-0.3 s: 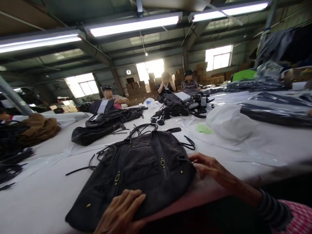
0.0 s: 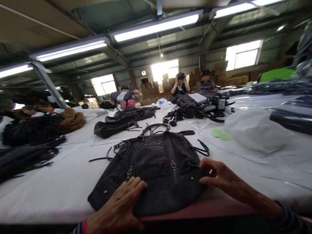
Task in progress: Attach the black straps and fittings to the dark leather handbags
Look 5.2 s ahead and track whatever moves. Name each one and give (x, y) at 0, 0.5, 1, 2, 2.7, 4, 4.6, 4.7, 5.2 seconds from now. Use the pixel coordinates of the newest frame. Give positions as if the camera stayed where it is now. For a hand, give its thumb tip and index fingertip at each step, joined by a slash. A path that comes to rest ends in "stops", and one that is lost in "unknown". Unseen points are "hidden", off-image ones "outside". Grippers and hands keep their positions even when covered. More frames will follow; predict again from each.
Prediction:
black leather handbag with brass buckles: (149, 170) (154, 175) (152, 164) (152, 159) (153, 156) (148, 156) (154, 149) (156, 148) (167, 149)
left hand: (138, 232)/(145, 189) (151, 232)/(150, 201) (148, 189)/(145, 178) (151, 152)/(142, 151) (159, 163)/(154, 158) (173, 152)/(170, 159) (173, 157)/(176, 160) (177, 157)/(175, 160) (192, 153)/(190, 148)
right hand: (200, 181)/(203, 175) (206, 189)/(199, 167) (188, 191)/(184, 175) (167, 155)/(171, 154) (188, 162)/(192, 155) (193, 167)/(192, 161) (209, 168)/(206, 171) (211, 166)/(207, 165) (197, 154)/(193, 154)

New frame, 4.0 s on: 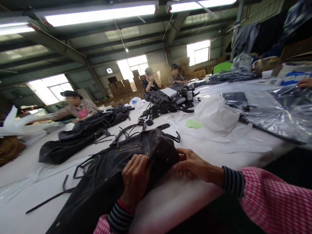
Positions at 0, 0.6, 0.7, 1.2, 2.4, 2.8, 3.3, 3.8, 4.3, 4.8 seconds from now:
black leather handbag with brass buckles: (119, 175) (127, 163) (128, 160) (142, 159) (146, 157) (144, 159) (141, 156) (143, 158) (143, 160) (145, 158)
left hand: (151, 159)/(149, 167) (151, 165)/(155, 167) (156, 163)/(154, 167) (171, 154)/(167, 148) (155, 133)/(155, 135) (156, 126)/(152, 129) (141, 123)/(136, 127) (149, 126)/(142, 128) (146, 129)/(141, 131) (151, 135)/(146, 136)
right hand: (173, 170)/(172, 161) (189, 162)/(187, 166) (190, 159)/(186, 160) (176, 152)/(172, 153) unknown

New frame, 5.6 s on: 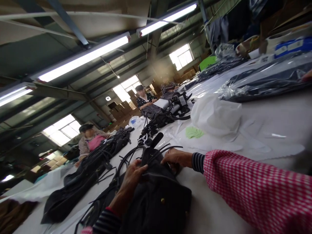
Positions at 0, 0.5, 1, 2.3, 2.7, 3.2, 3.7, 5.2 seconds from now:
black leather handbag with brass buckles: (145, 198) (141, 202) (139, 204) (139, 208) (132, 206) (132, 206) (133, 208) (122, 208)
left hand: (148, 164)/(145, 163) (148, 183)/(147, 187) (148, 179)/(147, 185) (152, 172)/(156, 165) (177, 203)/(157, 170) (178, 218)/(160, 179) (172, 211)/(160, 179) (169, 209)/(170, 184)
right hand: (160, 165)/(165, 161) (163, 168)/(164, 162) (172, 169)/(169, 168) (173, 188)/(173, 192) (182, 210)/(182, 208) (187, 228)/(186, 215) outside/(164, 207) (176, 214)/(186, 211)

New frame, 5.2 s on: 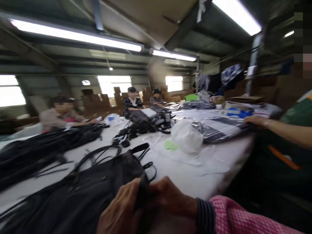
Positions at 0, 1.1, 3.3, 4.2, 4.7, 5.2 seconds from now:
black leather handbag with brass buckles: (90, 198) outside outside (81, 228) (75, 229) (75, 227)
left hand: (138, 204)/(146, 182) (139, 204)/(146, 206) (122, 219)/(113, 221) outside (129, 233)/(126, 229) (134, 222)/(137, 204)
right hand: (145, 207)/(153, 206) (149, 200)/(151, 198) unknown

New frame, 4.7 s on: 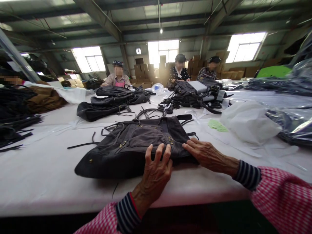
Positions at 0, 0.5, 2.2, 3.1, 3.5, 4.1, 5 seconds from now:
black leather handbag with brass buckles: (141, 144) (142, 144) (127, 152) (135, 147) (140, 144) stops
left hand: (171, 163)/(169, 161) (176, 160)/(179, 151) (107, 181)/(110, 169) (98, 171)/(86, 168) (96, 160)/(84, 168) (117, 164)/(111, 156) (96, 171)/(93, 163)
right hand: (193, 150)/(186, 151) (190, 150)/(185, 150) (119, 146)/(113, 144) (120, 171)/(116, 158) (124, 161)/(114, 153) (125, 162)/(116, 156) (134, 164)/(120, 162)

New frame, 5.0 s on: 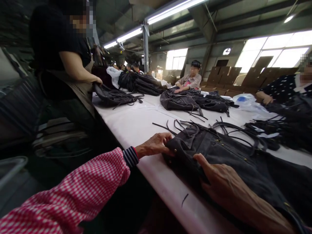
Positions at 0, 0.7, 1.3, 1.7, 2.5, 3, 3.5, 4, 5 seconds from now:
black leather handbag with brass buckles: (234, 169) (234, 171) (235, 171) (241, 173) (237, 173) (240, 169) (241, 170) (232, 170) (203, 151)
left hand: (174, 156)/(173, 146) (169, 153)/(165, 148) (166, 147)/(161, 145) (179, 142)/(176, 146) (193, 179)/(193, 156) (253, 222)/(244, 220) (228, 192)/(224, 192) (171, 161)/(179, 159) (179, 165)/(177, 169)
right hand: (209, 180)/(194, 163) (203, 189)/(182, 165) (189, 181)/(178, 167) (188, 181)/(179, 167) (201, 156)/(197, 157) (202, 145)/(196, 146) (207, 149)/(197, 149) (196, 167)/(191, 163) (169, 141)/(168, 142)

